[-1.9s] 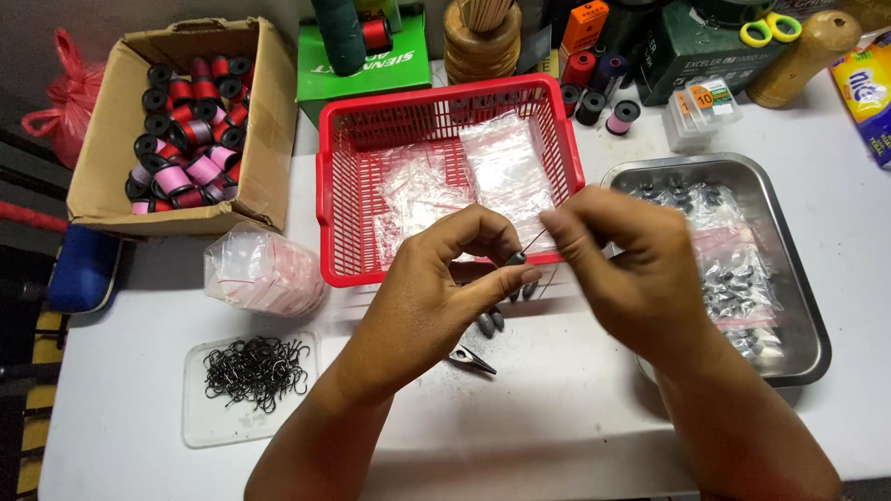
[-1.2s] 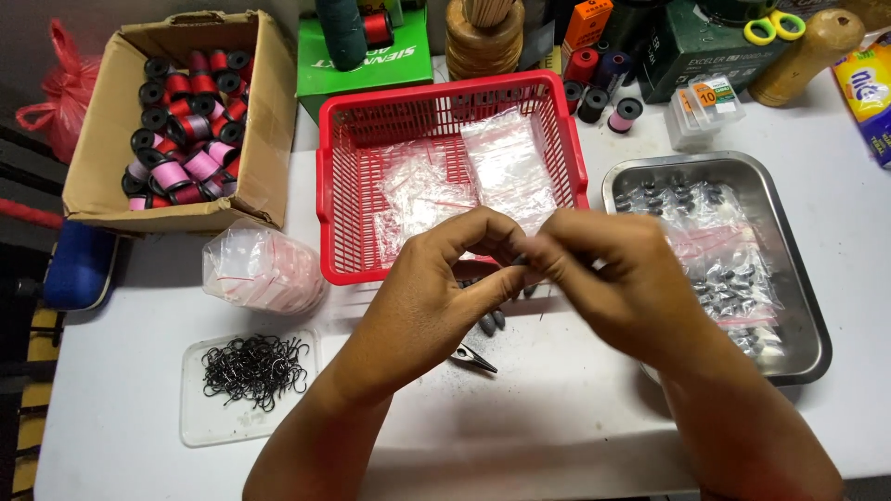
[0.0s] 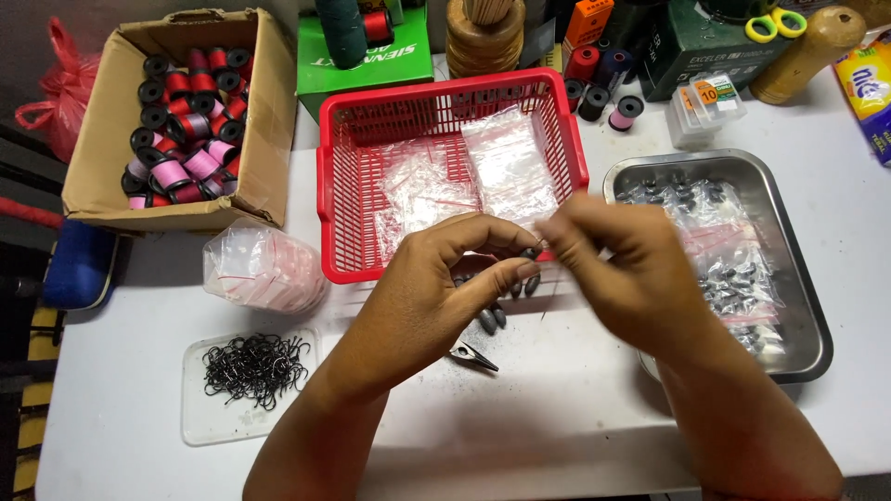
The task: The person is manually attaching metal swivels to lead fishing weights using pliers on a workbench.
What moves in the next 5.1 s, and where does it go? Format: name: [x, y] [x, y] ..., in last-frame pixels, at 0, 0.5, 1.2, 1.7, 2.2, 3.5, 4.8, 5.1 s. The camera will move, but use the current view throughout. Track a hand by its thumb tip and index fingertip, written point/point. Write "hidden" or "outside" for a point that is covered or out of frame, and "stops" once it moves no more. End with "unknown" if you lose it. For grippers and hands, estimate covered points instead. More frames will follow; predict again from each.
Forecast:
thin bent metal wire: [550, 250] [555, 240] [551, 258] [549, 270] [547, 279] [555, 236] [554, 254] [542, 278]
left hand: [535, 265]/[542, 253] [525, 260]/[542, 251] [523, 257]/[527, 247] [528, 256]/[539, 248] [532, 259]/[544, 252] [533, 269]/[540, 264] [529, 258]/[551, 244] [530, 257]/[524, 242]
right hand: [542, 228]/[568, 268] [551, 216]/[572, 256] [514, 237]/[532, 269] [529, 221]/[555, 259] [529, 217]/[550, 257] [553, 209]/[571, 250] [542, 218]/[572, 258] [524, 231]/[548, 268]

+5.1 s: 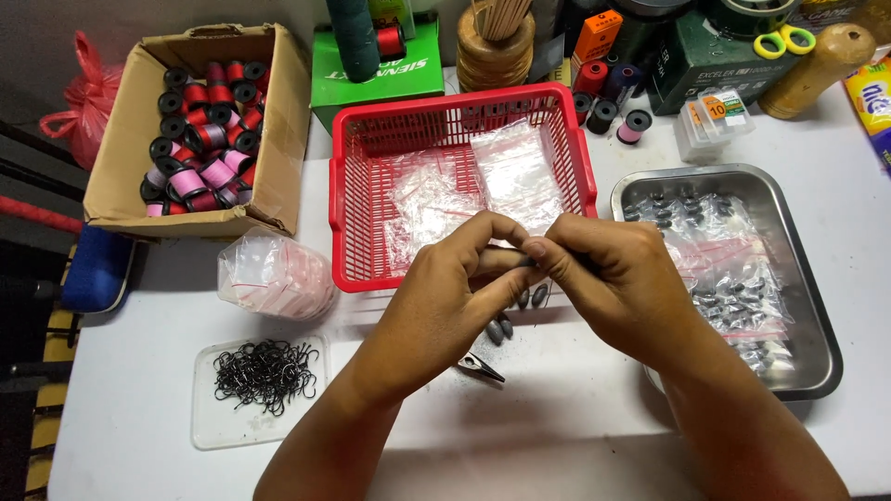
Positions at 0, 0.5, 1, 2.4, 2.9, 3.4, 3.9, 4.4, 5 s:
gray oval lead weight: [528, 262] [532, 261] [537, 260] [575, 281] [522, 302] [501, 310] [497, 303] [500, 309] [508, 314]
thin bent metal wire: [548, 292] [550, 293] [662, 216] [771, 253] [631, 280] [549, 285] [571, 277] [543, 307] [534, 316]
left hand: [537, 272]/[531, 257] [531, 274]/[555, 264] [535, 270]/[546, 258] [587, 296]/[582, 275] [523, 314]/[520, 284] [507, 321]/[508, 304] [508, 315]/[503, 297] [516, 316]/[507, 301] [524, 322]/[513, 308]
right hand: [531, 246]/[555, 282] [529, 254]/[556, 286] [761, 162]/[732, 212] outside/[849, 226] [670, 295]/[658, 268] [588, 295]/[573, 276] [607, 273]/[593, 262] [577, 311]/[568, 296] [558, 327]/[550, 314]

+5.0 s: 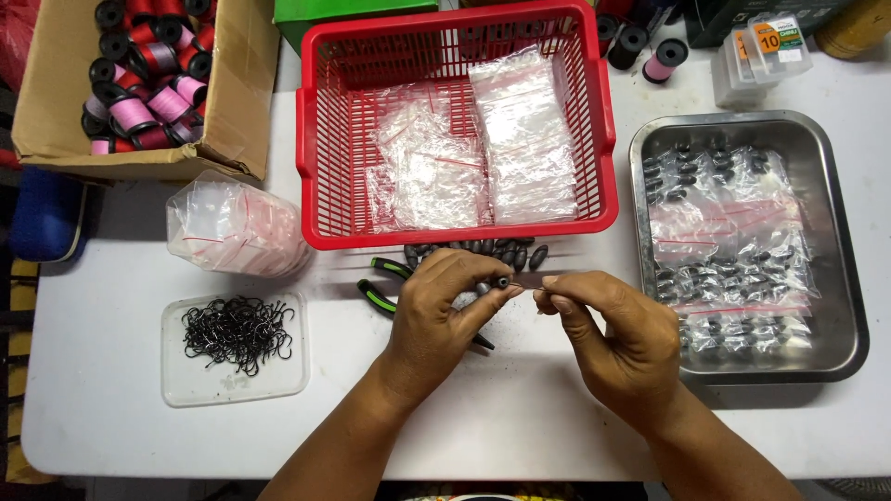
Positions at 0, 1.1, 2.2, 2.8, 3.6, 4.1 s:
gray oval lead weight: [501, 281] [520, 292] [513, 296] [518, 306] [527, 306] [529, 305]
thin bent metal wire: [530, 287] [544, 295] [540, 304] [536, 319] [552, 306] [556, 304]
left hand: [519, 290]/[507, 274] [536, 297]/[547, 275] [533, 308]/[531, 291] [535, 316]/[530, 297] [535, 317]/[538, 302] [530, 311]/[551, 304]
right hand: [558, 301]/[550, 285] [566, 265]/[548, 270] [542, 274]/[543, 291] [535, 285]/[533, 302] [562, 278]/[557, 288] [569, 276]/[567, 290]

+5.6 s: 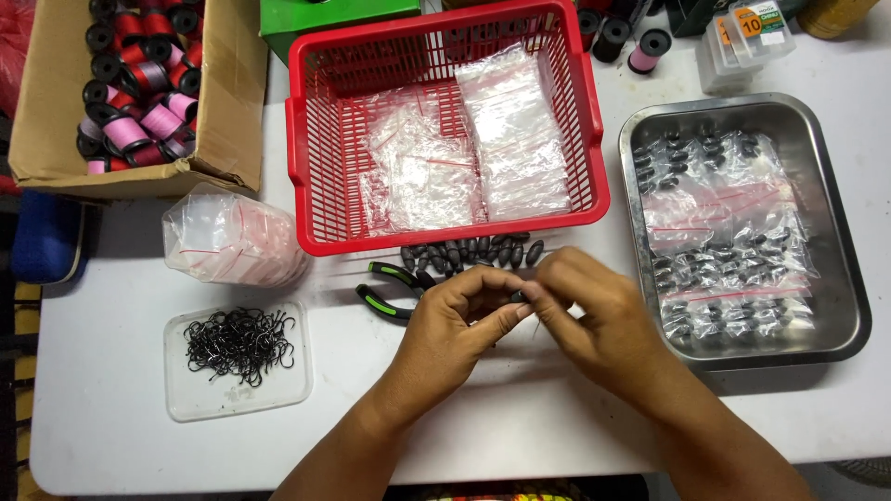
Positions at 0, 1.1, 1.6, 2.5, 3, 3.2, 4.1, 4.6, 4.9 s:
thin bent metal wire: [536, 324] [554, 289] [555, 285] [537, 309] [530, 318] [530, 321] [539, 299] [542, 303] [534, 311]
left hand: [532, 307]/[533, 285] [525, 295]/[530, 280] [518, 288]/[534, 281] [523, 298]/[525, 284] [528, 307]/[519, 288] [526, 304]/[518, 289] [530, 303]/[533, 280] [531, 304]/[524, 286] [523, 295]/[526, 284]
right hand: [520, 279]/[533, 301] [571, 250]/[567, 276] [574, 250]/[567, 276] [536, 273]/[537, 291] [537, 271]/[534, 288] [525, 280]/[528, 300] [548, 261]/[548, 282] [549, 266]/[546, 284] [534, 272]/[538, 292]

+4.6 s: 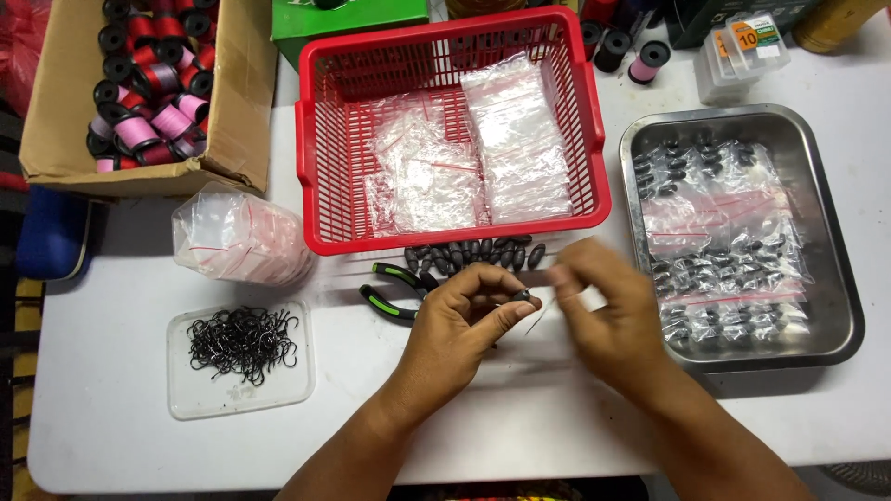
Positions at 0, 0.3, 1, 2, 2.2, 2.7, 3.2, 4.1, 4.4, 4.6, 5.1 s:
gray oval lead weight: [522, 295] [518, 292] [518, 293] [529, 290] [522, 292] [525, 293] [528, 295] [499, 280] [502, 280] stops
thin bent metal wire: [543, 303] [535, 311] [536, 322] [540, 310] [537, 311] [544, 299] [549, 300] [576, 262] [570, 267] [565, 270] [553, 271]
left hand: [532, 305]/[525, 287] [524, 296]/[527, 286] [515, 293]/[533, 289] [516, 294]/[537, 292] [529, 307]/[533, 290] [523, 300]/[530, 291] [520, 295]/[533, 295] [493, 279]/[502, 266] [498, 281]/[510, 270] [500, 283]/[509, 273] [516, 293]/[505, 281]
right hand: [550, 267]/[547, 285] [535, 273]/[539, 293] [526, 279]/[533, 304] [545, 280]/[547, 292] [541, 279]/[544, 291] [548, 276]/[549, 286] [558, 274]/[554, 282] [627, 250]/[605, 258] [616, 253]/[598, 270] [610, 256]/[593, 272] [591, 258]/[575, 268]

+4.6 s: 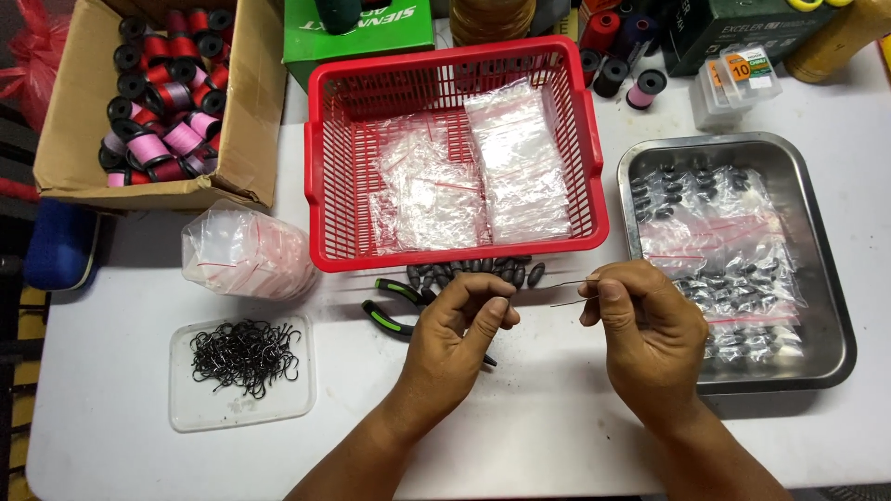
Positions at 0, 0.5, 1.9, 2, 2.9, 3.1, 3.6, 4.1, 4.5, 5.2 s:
gray oval lead weight: [505, 305] [507, 302] [507, 303] [508, 304] [505, 301] [508, 306] [484, 285] [474, 282] [489, 292] [489, 293]
left hand: [501, 303]/[510, 292] [517, 313]/[506, 300] [513, 313]/[508, 297] [516, 316]/[504, 300] [511, 311]/[512, 294] [518, 317]/[505, 301] [476, 279]/[491, 265] [473, 278]/[488, 281] [479, 287]/[490, 277] [484, 290]/[501, 287]
right hand: [608, 280]/[592, 294] [590, 281]/[574, 289] [587, 282]/[581, 268] [616, 272]/[614, 258] [593, 211]/[596, 205] [584, 222]/[586, 220] [558, 271]/[544, 251] [502, 311]/[471, 288] [560, 295]/[538, 270] [563, 6]/[568, 15]

